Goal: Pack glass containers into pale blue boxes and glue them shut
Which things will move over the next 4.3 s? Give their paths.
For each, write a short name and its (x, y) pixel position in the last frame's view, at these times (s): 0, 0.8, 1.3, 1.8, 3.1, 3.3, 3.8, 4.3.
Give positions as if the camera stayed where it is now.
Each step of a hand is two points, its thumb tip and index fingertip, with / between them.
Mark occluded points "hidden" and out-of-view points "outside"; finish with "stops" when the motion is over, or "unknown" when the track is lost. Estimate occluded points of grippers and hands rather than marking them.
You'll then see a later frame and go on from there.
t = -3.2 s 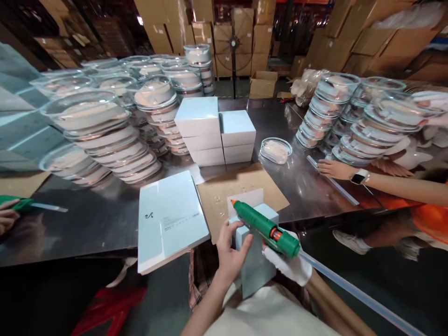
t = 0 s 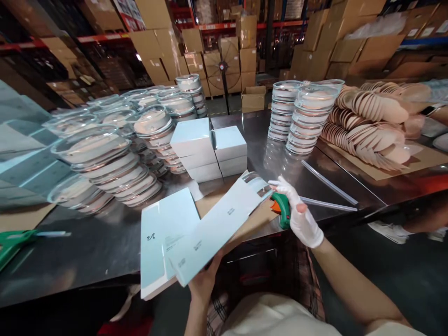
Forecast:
green hot glue gun: (281, 204) (281, 204) (281, 204) hidden hidden (282, 199) (270, 193) (270, 193)
pale blue box: (214, 231) (256, 274) (255, 254) (251, 256) (250, 257) (249, 257) (259, 265) (256, 272)
oval lidded glass container: (258, 186) (255, 269) hidden hidden hidden hidden hidden hidden
left hand: (216, 250)/(202, 244) (245, 280)/(224, 249) (244, 276)/(229, 251) (243, 250)/(240, 245) (242, 241)/(238, 237) (238, 243)/(234, 239) (240, 244)/(238, 243) (236, 243)/(236, 247)

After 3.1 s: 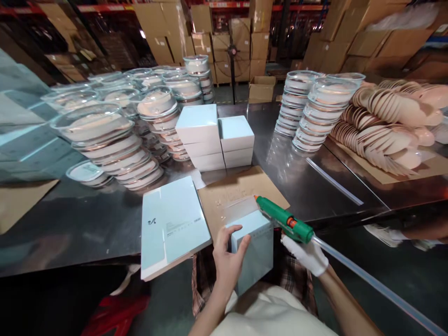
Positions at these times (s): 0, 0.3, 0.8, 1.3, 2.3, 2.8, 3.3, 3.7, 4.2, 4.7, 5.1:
green hot glue gun: hidden (291, 196) (279, 189) stops
pale blue box: (252, 251) (251, 250) (261, 260) (258, 266) (242, 156) (236, 119) stops
pale blue box: (174, 224) (174, 224) (174, 224) (174, 224) (176, 221) (185, 226) (241, 278) (232, 273) (257, 255) (263, 251) (254, 255)
left hand: (246, 234)/(241, 230) (242, 236)/(237, 232) (244, 238)/(241, 236) (240, 236)/(238, 239) (153, 215)/(120, 228) (160, 229)/(148, 223) (219, 269)/(223, 243) (225, 280)/(219, 249) unknown

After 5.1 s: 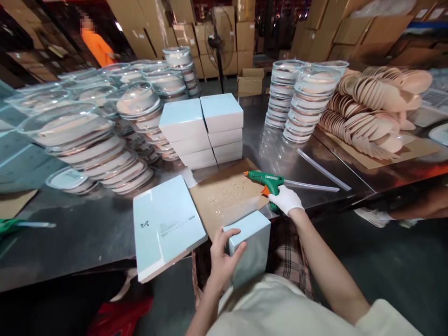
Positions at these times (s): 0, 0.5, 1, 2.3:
green hot glue gun: (269, 181) (283, 182) (259, 228) (265, 182)
pale blue box: (249, 246) (248, 244) (251, 253) (249, 257)
left hand: (241, 241)/(238, 236) (236, 230)/(233, 227) (241, 230)/(238, 225) (221, 231)/(209, 223)
right hand: (269, 195)/(275, 195) (276, 205)/(274, 204) (259, 242)/(262, 240) (261, 214)/(247, 213)

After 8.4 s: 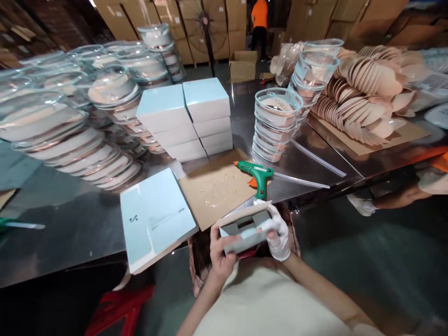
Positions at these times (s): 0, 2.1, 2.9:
green hot glue gun: (258, 173) (273, 205) (254, 174)
pale blue box: (246, 231) (234, 232) (241, 237)
left hand: (232, 252)/(234, 237) (226, 226)/(221, 222) (219, 221)/(216, 219)

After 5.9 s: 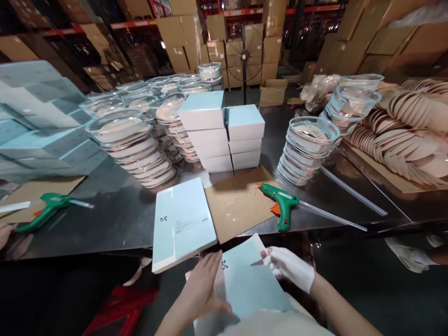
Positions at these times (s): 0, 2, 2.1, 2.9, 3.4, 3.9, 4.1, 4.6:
green hot glue gun: (281, 199) (281, 199) (281, 199) (303, 200) (281, 250) (300, 232) (308, 225) (286, 201)
pale blue box: (242, 285) (261, 258) (263, 258) (256, 264) (263, 259) (259, 258) stops
left hand: (226, 306)/(221, 252) (243, 273)/(245, 253) (248, 273)/(245, 249) (250, 249)/(244, 241) (258, 244)/(251, 237) (252, 245)/(244, 238) (247, 244)/(240, 237) (247, 244)/(240, 237)
right hand: (262, 249)/(260, 257) (279, 252)/(276, 238) (281, 248)/(285, 233) (297, 216)/(299, 217) (273, 267)/(277, 262) unknown

